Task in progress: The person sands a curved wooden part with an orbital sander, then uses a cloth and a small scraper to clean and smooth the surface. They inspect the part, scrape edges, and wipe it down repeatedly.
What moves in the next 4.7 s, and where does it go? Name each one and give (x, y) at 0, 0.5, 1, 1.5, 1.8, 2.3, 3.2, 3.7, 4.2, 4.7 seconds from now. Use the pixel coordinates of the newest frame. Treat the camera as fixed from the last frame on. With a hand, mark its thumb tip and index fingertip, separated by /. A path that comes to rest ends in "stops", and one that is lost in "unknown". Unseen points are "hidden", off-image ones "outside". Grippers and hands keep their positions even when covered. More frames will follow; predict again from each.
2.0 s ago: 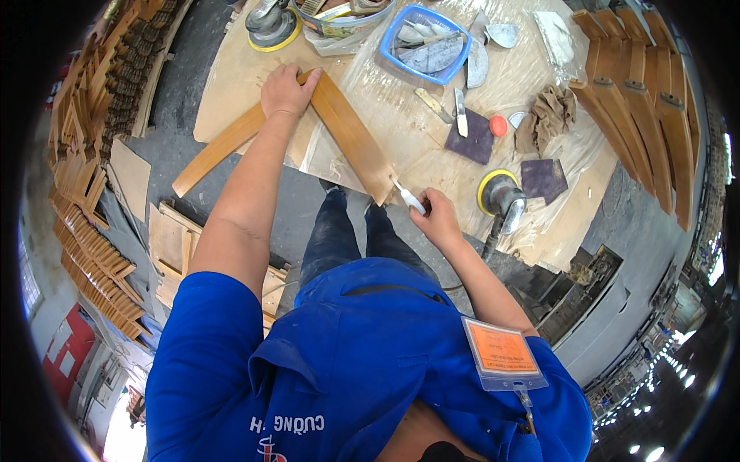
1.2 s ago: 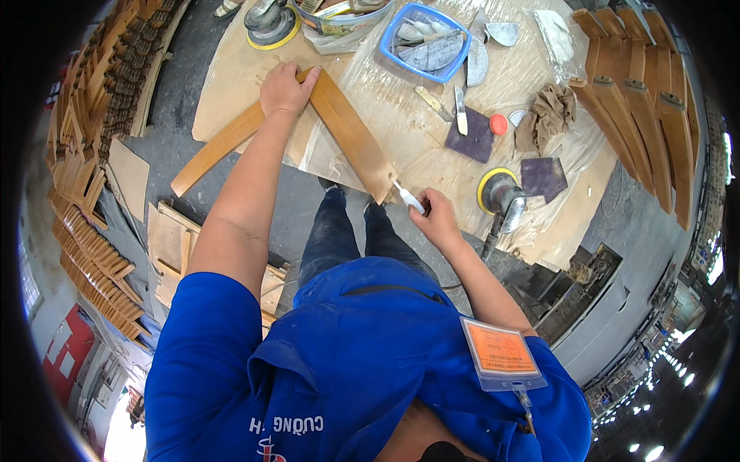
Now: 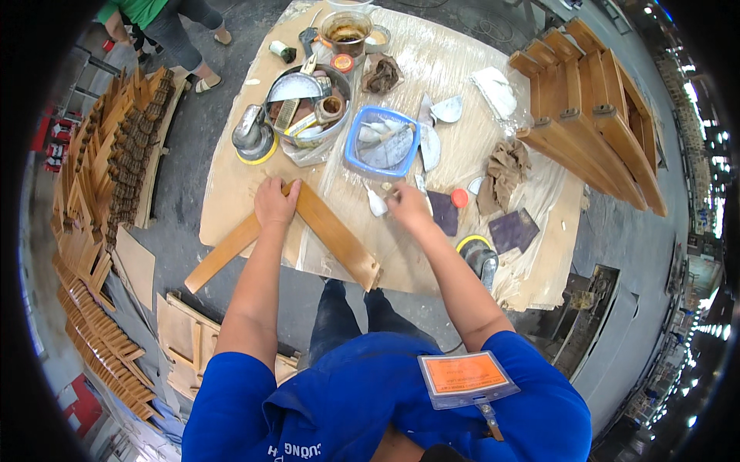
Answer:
folded white-grey sandpaper piece: (430, 147) (432, 151) (384, 290) (371, 286) (373, 290) (365, 277) (373, 287) (373, 282) (379, 284) (374, 277)
right hand: (392, 197)/(396, 192) (428, 157)/(441, 138) (393, 288)/(379, 268) (383, 288)/(368, 263) (374, 298)/(366, 264) (367, 294)/(364, 259) (374, 298)/(373, 264) (379, 298)/(375, 262) stops

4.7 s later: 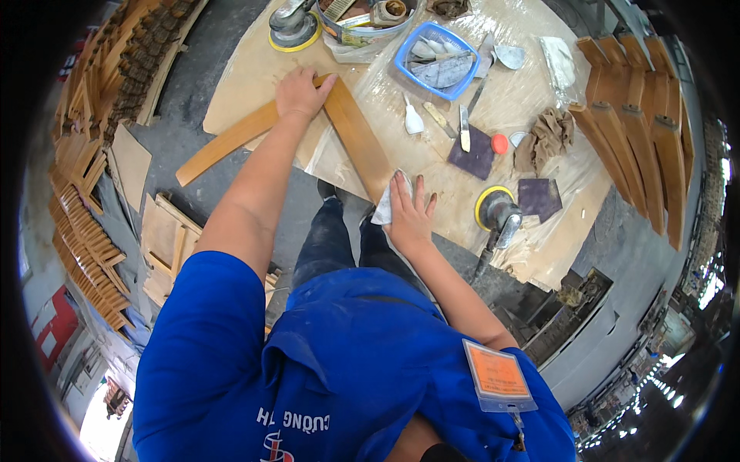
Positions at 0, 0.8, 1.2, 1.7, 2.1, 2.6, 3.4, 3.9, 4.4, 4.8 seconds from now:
small white glue bottle: (413, 120) (413, 120) (413, 120) (413, 120) (413, 120) (413, 120) (413, 120) (409, 122) (419, 196) (421, 197)
folded white-grey sandpaper piece: (388, 200) (388, 199) (392, 208) (382, 199) (380, 195) (417, 176) (478, 148) (481, 155) stops

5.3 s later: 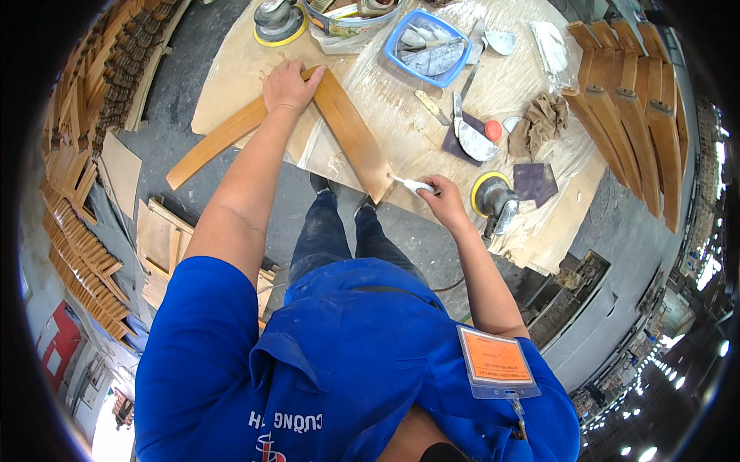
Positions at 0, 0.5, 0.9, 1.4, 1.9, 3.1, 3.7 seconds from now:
small white glue bottle: (416, 186) (415, 185) (415, 185) (416, 183) (398, 116) stops
folded white-grey sandpaper piece: (475, 141) (475, 141) (475, 141) (475, 141) (475, 141) (399, 180) (405, 181)
right hand: (418, 192)/(420, 187) (418, 191)/(421, 184) (418, 190)/(420, 182) (420, 189)/(423, 181) (407, 126)/(411, 121) (400, 200)/(386, 175) (402, 202)/(390, 175)

